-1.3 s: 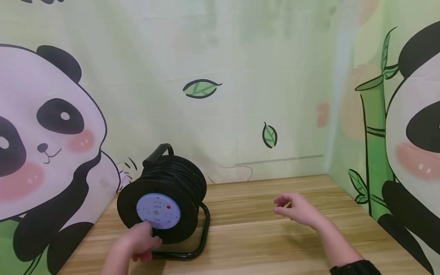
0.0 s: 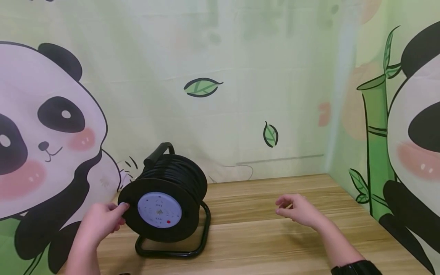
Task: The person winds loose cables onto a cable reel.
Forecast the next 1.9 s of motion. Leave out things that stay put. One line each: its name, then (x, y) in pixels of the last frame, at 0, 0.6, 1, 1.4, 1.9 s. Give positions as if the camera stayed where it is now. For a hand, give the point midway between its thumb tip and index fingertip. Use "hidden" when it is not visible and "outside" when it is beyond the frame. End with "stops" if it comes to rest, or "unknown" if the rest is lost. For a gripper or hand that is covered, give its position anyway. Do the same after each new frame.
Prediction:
left hand: (131, 207) (139, 188) (148, 183) (153, 182) (156, 183)

